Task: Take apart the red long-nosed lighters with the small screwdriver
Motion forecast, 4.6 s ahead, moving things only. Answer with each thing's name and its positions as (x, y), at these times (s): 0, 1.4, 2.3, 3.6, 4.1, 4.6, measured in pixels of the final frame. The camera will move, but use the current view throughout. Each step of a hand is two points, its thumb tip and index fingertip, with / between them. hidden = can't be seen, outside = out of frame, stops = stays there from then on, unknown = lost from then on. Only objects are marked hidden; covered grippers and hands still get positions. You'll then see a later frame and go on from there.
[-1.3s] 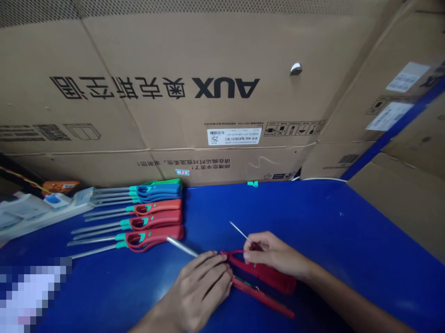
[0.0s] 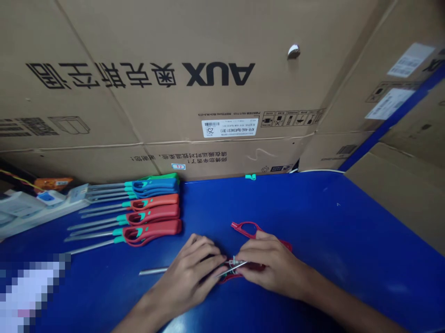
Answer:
small screwdriver: (241, 265) (383, 231) (243, 274) (251, 249) (229, 253) (281, 185)
metal lighter nozzle with wires: (161, 271) (168, 270) (165, 272) (148, 281) (194, 271) (192, 273)
green lighter trigger: hidden (228, 269) (231, 272) (224, 261) (227, 244) (276, 188)
left hand: (224, 268)/(231, 265) (224, 272)/(232, 262) (222, 280)/(233, 271) (215, 262)/(224, 247) (198, 272)/(203, 263) (194, 272)/(195, 275)
right hand: (238, 267)/(237, 272) (352, 232)/(352, 233) (245, 285)/(248, 283) (250, 237)/(248, 242) (234, 253)/(230, 251) (282, 192)/(278, 194)

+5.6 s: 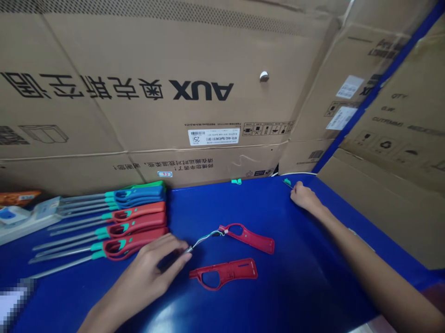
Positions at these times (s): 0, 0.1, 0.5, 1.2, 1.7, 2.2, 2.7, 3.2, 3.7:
small screwdriver: (295, 189) (295, 188) (260, 214) (260, 214) (264, 216) stops
red lighter cover shell with green switch: (248, 238) (248, 238) (248, 238) (248, 238) (248, 238) (248, 238) (245, 243) (226, 273) (225, 274)
metal lighter nozzle with wires: (186, 251) (187, 247) (188, 223) (209, 191) (204, 189) stops
left hand: (189, 255)/(190, 255) (188, 253)/(189, 250) (191, 228)/(190, 228) (205, 184)/(204, 184) (216, 198)/(216, 190) (218, 193)/(213, 189) (215, 262)/(220, 236) (195, 281)/(202, 277) (193, 280)/(200, 277)
right hand: (292, 191)/(293, 190) (292, 191)/(292, 190) (267, 215)/(265, 221) (256, 203)/(252, 200) (240, 189)/(231, 182) (248, 214)/(243, 214) (252, 242)/(236, 237) (233, 287)/(223, 266) (235, 286)/(225, 270)

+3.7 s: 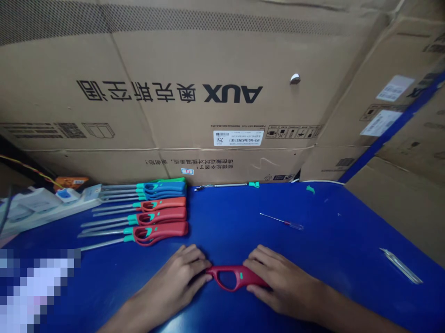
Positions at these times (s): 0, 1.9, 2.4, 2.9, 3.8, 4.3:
red lighter cover shell with green switch: (240, 276) (237, 266) (242, 274) (251, 259) (254, 247) (261, 266)
red lighter base shell: (238, 279) (237, 271) (242, 278) (252, 264) (254, 250) (261, 268)
left hand: (209, 275)/(216, 274) (210, 257)/(218, 266) unknown
right hand: (251, 289)/(241, 271) (262, 287)/(250, 261) (263, 295)/(255, 270) (278, 262)/(275, 256) (279, 252)/(268, 231) (291, 282)/(293, 281)

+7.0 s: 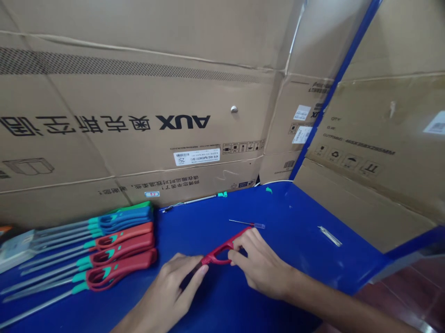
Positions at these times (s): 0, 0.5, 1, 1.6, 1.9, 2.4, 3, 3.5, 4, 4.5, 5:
small screwdriver: (248, 223) (248, 223) (248, 223) (242, 225) (244, 226) (244, 250) (249, 252) (234, 247) (233, 244) (221, 243) (220, 251)
red lighter cover shell with green switch: (229, 248) (245, 192) stops
red lighter base shell: (229, 246) (245, 191) stops
red long-nosed lighter: (102, 277) (102, 277) (102, 277) (93, 285) (88, 286) (191, 298) (211, 271) (210, 273) (210, 275) stops
left hand: (203, 268)/(210, 264) (161, 306)/(170, 295) unknown
right hand: (242, 254)/(234, 260) (249, 194)/(246, 197) (244, 194)/(244, 196) (242, 226)/(242, 219) (245, 231)/(246, 226) (246, 247)/(244, 252) (245, 254)/(245, 262) (239, 251)/(239, 259) (240, 249)/(240, 257) (221, 240)/(225, 242) (225, 254)/(226, 256)

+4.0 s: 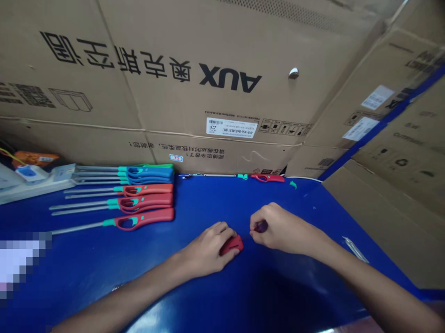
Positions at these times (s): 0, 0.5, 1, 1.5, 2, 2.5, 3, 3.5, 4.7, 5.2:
small screwdriver: (258, 228) (247, 223) (247, 231) hidden hidden hidden hidden (252, 231) hidden hidden
right hand: (258, 233)/(257, 241) (240, 219)/(244, 222) (244, 234)/(244, 236) (244, 235)/(240, 234) (248, 234)/(246, 232) (248, 225)/(251, 223) (247, 224)/(247, 221) (252, 232)/(242, 226) (248, 235)/(247, 237) (250, 227)/(250, 223)

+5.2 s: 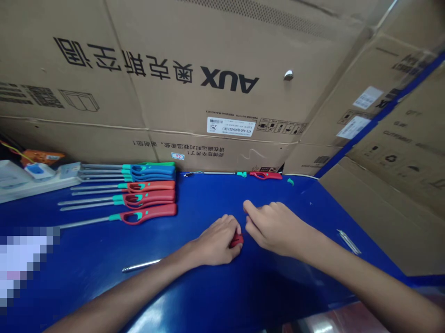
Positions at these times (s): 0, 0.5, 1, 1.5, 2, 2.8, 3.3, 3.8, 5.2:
small screwdriver: hidden hidden hidden (264, 221) (273, 223) (359, 205) (329, 210) hidden hidden
red long-nosed lighter: (226, 243) (226, 244) (226, 243) (228, 244) (225, 245) (227, 245) (227, 245) (210, 244) hidden
left hand: (237, 247)/(238, 238) (239, 245)/(242, 236) (239, 245)/(241, 235) (243, 246)/(241, 242) (248, 244)/(245, 242) (312, 206)/(309, 205) (278, 213)/(277, 206) (203, 252)/(206, 242) unknown
right hand: (249, 219)/(249, 216) (243, 231)/(249, 231) (250, 229)/(252, 236) (268, 217)/(270, 215) (257, 202)/(269, 209) (359, 189)/(362, 201) (321, 187)/(330, 195) (239, 243)/(239, 229) unknown

